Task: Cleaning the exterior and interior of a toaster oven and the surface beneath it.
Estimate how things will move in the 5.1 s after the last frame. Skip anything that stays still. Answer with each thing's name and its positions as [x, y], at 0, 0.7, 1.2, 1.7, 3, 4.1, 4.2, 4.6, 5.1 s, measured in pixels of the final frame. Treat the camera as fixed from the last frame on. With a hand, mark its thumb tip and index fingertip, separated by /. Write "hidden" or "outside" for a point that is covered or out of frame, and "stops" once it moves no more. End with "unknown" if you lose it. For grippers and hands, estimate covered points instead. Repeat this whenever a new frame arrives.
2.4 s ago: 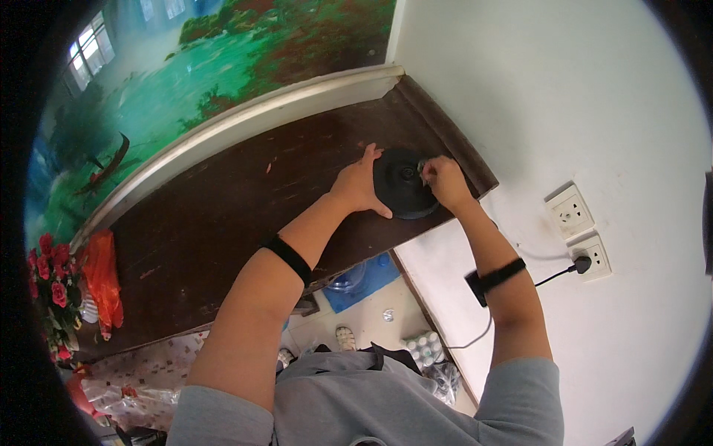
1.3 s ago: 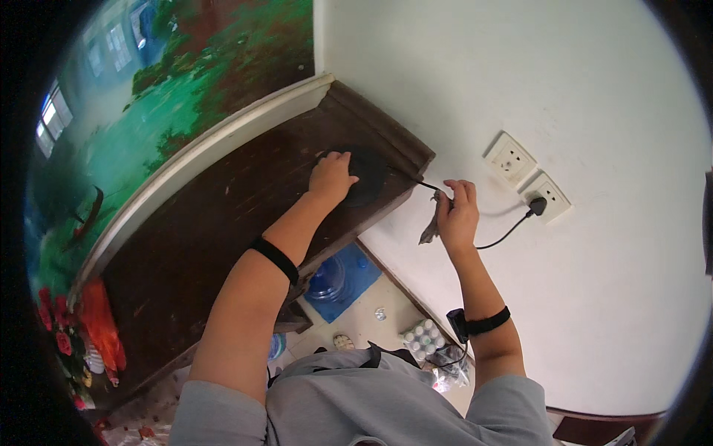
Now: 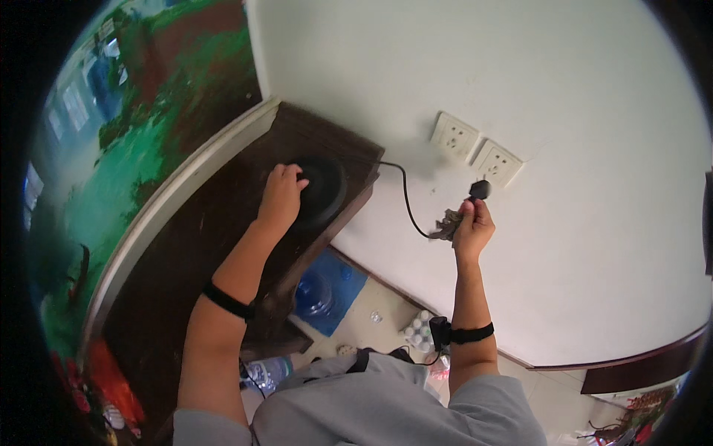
round black kettle base with power cord: [315, 191] [126, 315] [145, 360] [139, 365] stops
small grey cleaning rag: [448, 225] [192, 297] [185, 331] [230, 257] [359, 182] [298, 120] [299, 119] [305, 114] [326, 124]
left hand: [304, 181]/[297, 172] [123, 311]/[114, 313] [140, 354]/[128, 357] [210, 276]/[205, 275] [235, 271]/[227, 271] [310, 208]/[287, 174] stops
right hand: [468, 199]/[465, 202] [162, 272]/[153, 265] [155, 321]/[153, 311] [239, 270]/[231, 260] [368, 185]/[356, 179] [299, 117]/[293, 103] [292, 113]/[288, 100] [310, 120]/[303, 107] [332, 131]/[319, 117]

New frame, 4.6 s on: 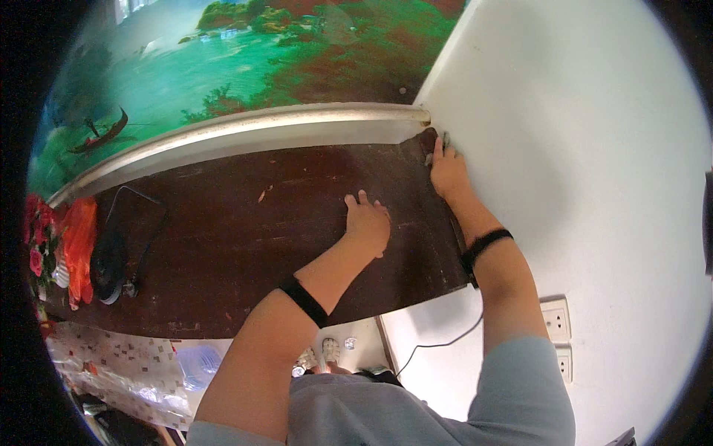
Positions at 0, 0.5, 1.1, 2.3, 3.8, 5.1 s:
small grey cleaning rag: [439, 152] [453, 185] [434, 176] [419, 150] [439, 220] [410, 243]
left hand: [378, 259]/[380, 205] [380, 256]/[380, 205] [379, 259]/[378, 205] [386, 256]/[387, 207] [385, 256]/[385, 204] [301, 254]/[300, 186]
right hand: [439, 162]/[442, 141] [453, 197]/[452, 172] [434, 199]/[428, 179] [418, 163]/[418, 147] [441, 239]/[438, 213] [404, 255]/[414, 228]

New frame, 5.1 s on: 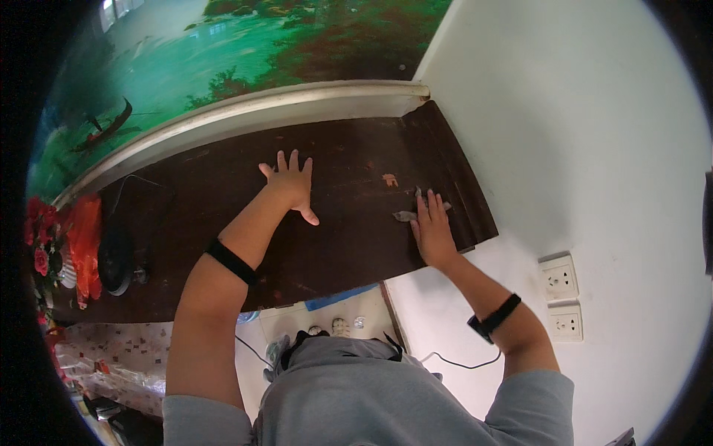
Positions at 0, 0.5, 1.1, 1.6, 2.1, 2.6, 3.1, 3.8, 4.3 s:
small grey cleaning rag: [419, 210] [394, 129] [357, 226] [408, 186] [406, 127] [349, 219] [358, 133] [408, 190] [428, 225]
left hand: [313, 225]/[309, 159] [318, 227]/[311, 161] [318, 224]/[311, 157] [319, 224]/[312, 157] [329, 225]/[318, 155] [307, 223]/[288, 149] [280, 238]/[266, 168] unknown
right hand: [413, 222]/[422, 195] [388, 131]/[396, 115] [357, 246]/[345, 229] [404, 187]/[410, 168] [382, 121]/[391, 111] [347, 261]/[328, 235] [335, 130]/[339, 115] [402, 189]/[408, 165] [422, 243]/[428, 215]

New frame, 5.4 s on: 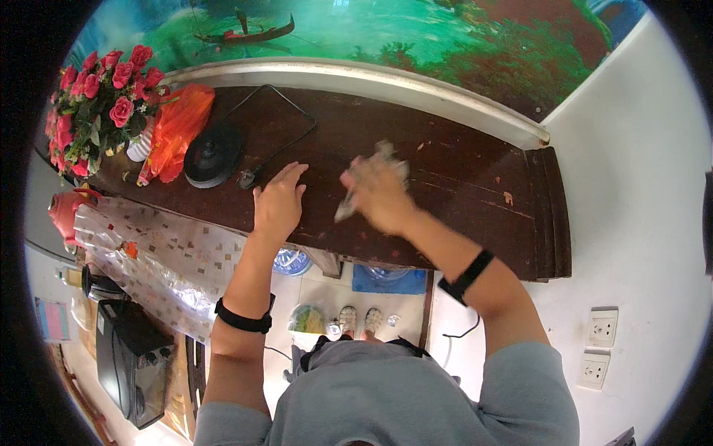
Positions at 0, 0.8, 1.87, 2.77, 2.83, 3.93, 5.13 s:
small grey cleaning rag: [374, 176] [366, 139] [339, 61] [400, 85] [428, 91] [480, 101] [476, 109]
left hand: [300, 189]/[303, 168] [283, 178]/[285, 159] [287, 93]/[284, 78] [287, 89]/[290, 73] [286, 91]/[289, 75] [394, 95]/[398, 83] [423, 116]/[421, 94]
right hand: [359, 198]/[348, 177] [347, 155]/[343, 138] [336, 73]/[327, 68] [414, 99]/[404, 92] [430, 103]/[419, 97] [467, 106]/[470, 96] [476, 111]/[481, 104]

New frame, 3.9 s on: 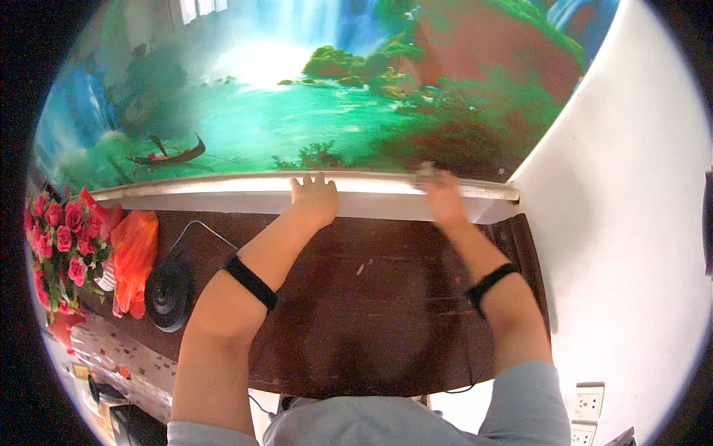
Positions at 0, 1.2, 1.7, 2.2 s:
small grey cleaning rag: [427, 176] [424, 186] [399, 201] [415, 207]
left hand: [322, 204]/[327, 184] [358, 223]/[354, 193] [397, 198]/[388, 193] [392, 192]/[377, 177]
right hand: [412, 187]/[414, 172] [424, 189]/[430, 177] [414, 203]/[414, 178] [430, 200]/[426, 194]

